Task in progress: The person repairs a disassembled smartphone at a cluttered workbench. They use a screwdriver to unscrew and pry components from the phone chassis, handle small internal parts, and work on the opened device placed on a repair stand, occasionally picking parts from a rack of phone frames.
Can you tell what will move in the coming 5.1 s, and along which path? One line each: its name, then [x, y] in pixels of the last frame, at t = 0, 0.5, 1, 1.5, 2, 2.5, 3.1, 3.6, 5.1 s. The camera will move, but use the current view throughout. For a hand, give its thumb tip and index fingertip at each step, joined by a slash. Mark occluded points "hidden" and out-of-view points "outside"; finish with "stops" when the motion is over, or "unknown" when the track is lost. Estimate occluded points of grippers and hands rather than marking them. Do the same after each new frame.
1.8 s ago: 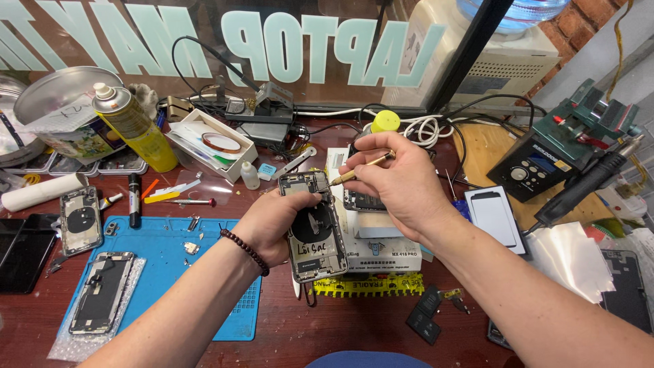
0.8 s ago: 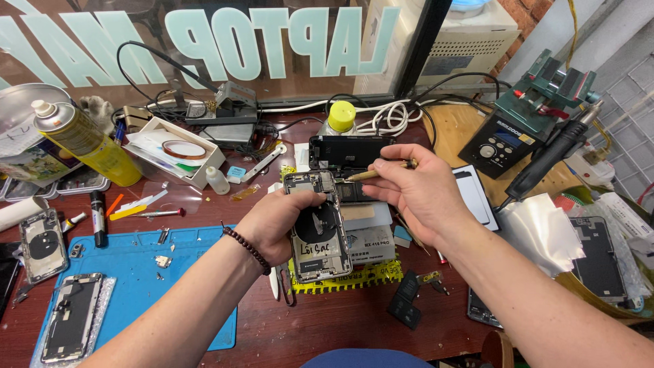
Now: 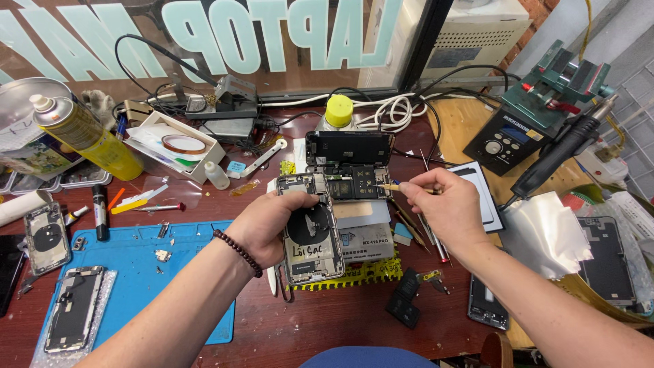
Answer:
phone chassis with handwritten label: [310, 228] [308, 229] [303, 230] [299, 229] [299, 228] [285, 225] [285, 220] [273, 224] [249, 234]
small thin metal bracket: hidden hidden hidden hidden hidden hidden hidden [293, 157] [344, 164]
left hand: [312, 198]/[319, 200] [310, 200]/[318, 202] [306, 201]/[313, 201] [303, 199]/[311, 199] [302, 198]/[311, 196] [290, 197]/[299, 188] [289, 191]/[299, 189] [267, 204]/[280, 197] [264, 188]/[266, 187]
right hand: [405, 188]/[408, 188] [396, 201]/[376, 181] [396, 201]/[371, 180] [400, 193]/[379, 170] [351, 192]/[338, 179] [320, 199]/[299, 179] [323, 195]/[303, 174] [319, 168]/[299, 154] [381, 185]/[358, 164]

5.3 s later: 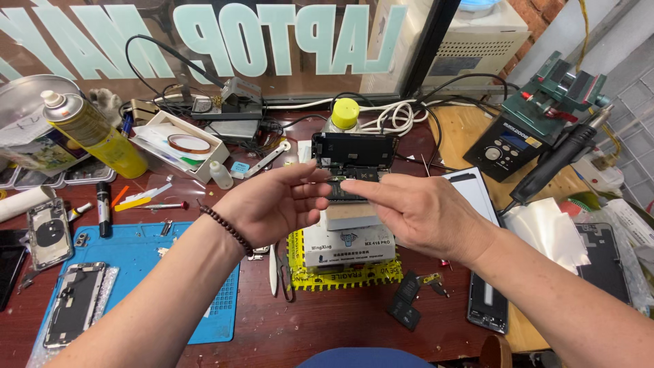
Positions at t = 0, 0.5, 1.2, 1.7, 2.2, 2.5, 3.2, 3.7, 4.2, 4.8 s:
small thin metal bracket: [335, 182] [339, 201] [308, 193] [276, 170] [246, 180] [239, 192] hidden hidden [317, 214] [337, 205]
left hand: [307, 169]/[316, 180] [326, 198]/[331, 196] [299, 198]/[301, 196] [264, 179]/[265, 177] [232, 185]/[236, 185] [230, 196]/[233, 196] [267, 202]/[270, 200] [278, 203]/[281, 201] [305, 218]/[310, 216] [330, 213]/[329, 212]
right hand: [379, 208]/[347, 184] [454, 182]/[446, 180] [430, 227]/[431, 225] [439, 188]/[433, 197] [431, 146]/[425, 161] [440, 197]/[437, 206] [437, 272]/[439, 262] [427, 249]/[436, 247] [426, 203]/[426, 201] [345, 209]/[338, 204]

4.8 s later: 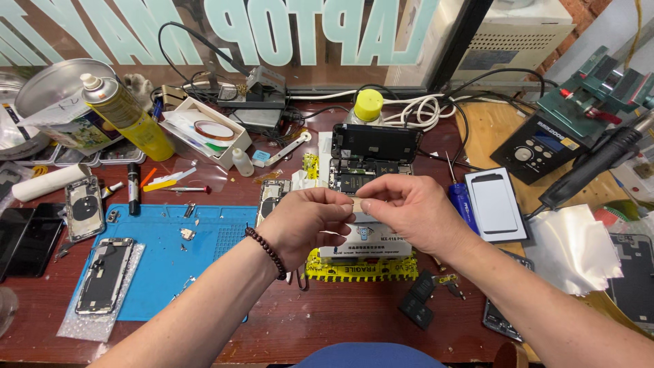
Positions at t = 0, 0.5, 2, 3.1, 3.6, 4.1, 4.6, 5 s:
phone chassis with handwritten label: [272, 204] [272, 204] [272, 204] [272, 204] [272, 213] [237, 215] [229, 203] [229, 203]
small thin metal bracket: [357, 200] [345, 197] [386, 222] [384, 201] [397, 201] [389, 197] [393, 179] [358, 169]
left hand: [349, 207]/[348, 207] [338, 204]/[337, 206] [370, 227]/[375, 237] [279, 203]/[279, 207] [260, 207]/[253, 209] [230, 209]/[226, 210] [271, 190]/[264, 193] [339, 174]/[341, 183]
right hand: [365, 204]/[358, 199] [357, 201]/[351, 197] [395, 236]/[390, 223] [389, 208]/[387, 201] [405, 207]/[405, 199] [404, 199]/[402, 190] [404, 185]/[405, 174] [369, 175]/[370, 166]

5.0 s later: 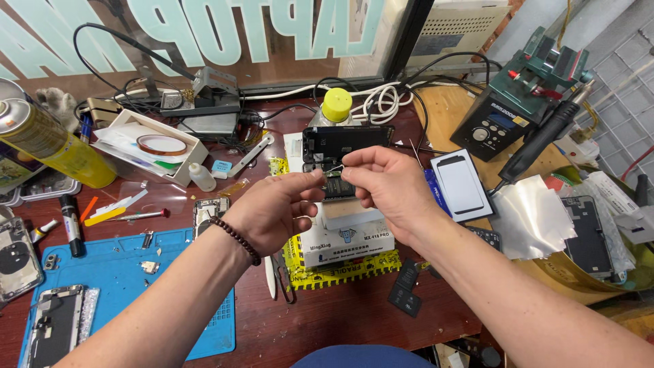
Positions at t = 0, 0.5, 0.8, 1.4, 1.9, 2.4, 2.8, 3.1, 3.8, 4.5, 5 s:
small thin metal bracket: [333, 169] [318, 190] [330, 183] [317, 169] [313, 170] [311, 169] [310, 169] [311, 169] [310, 170] hidden hidden
left hand: [315, 177]/[318, 185] [308, 188]/[309, 195] [299, 185]/[303, 194] [295, 170]/[299, 172] [300, 173]/[305, 172] [300, 174]/[304, 173] [298, 174]/[304, 173] [298, 174]/[303, 174] [301, 174]/[304, 174] [306, 173]/[307, 175] [306, 171]/[307, 175]
right hand: [346, 174]/[345, 164] [327, 199]/[323, 191] [339, 189]/[338, 182] [325, 173]/[324, 168] stops

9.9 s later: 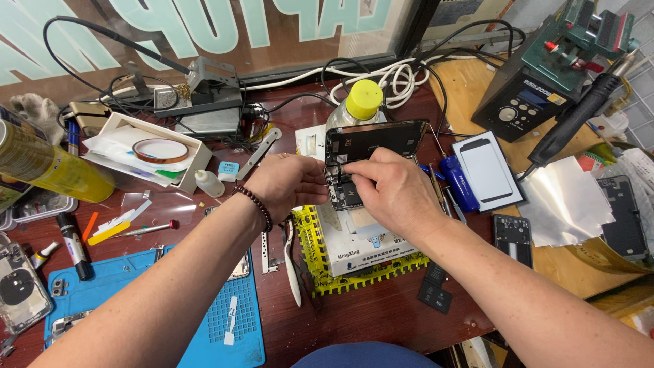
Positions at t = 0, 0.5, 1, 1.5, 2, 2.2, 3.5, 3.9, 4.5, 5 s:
left hand: [319, 164]/[327, 170] [326, 166]/[326, 171] [326, 166]/[325, 170] [326, 167]/[326, 171] [323, 164]/[328, 169] [321, 162]/[326, 167] [328, 165]/[324, 167] [298, 167]/[300, 170] [253, 188]/[250, 186] [261, 216]/[253, 219]
right hand: [357, 178]/[348, 170] [356, 178]/[346, 171] [355, 178]/[349, 169] [355, 177]/[348, 170] [356, 179]/[348, 169] [356, 177]/[350, 166] [406, 145]/[403, 139] [443, 196]/[442, 191] [442, 191]/[440, 190] [462, 164]/[459, 165]

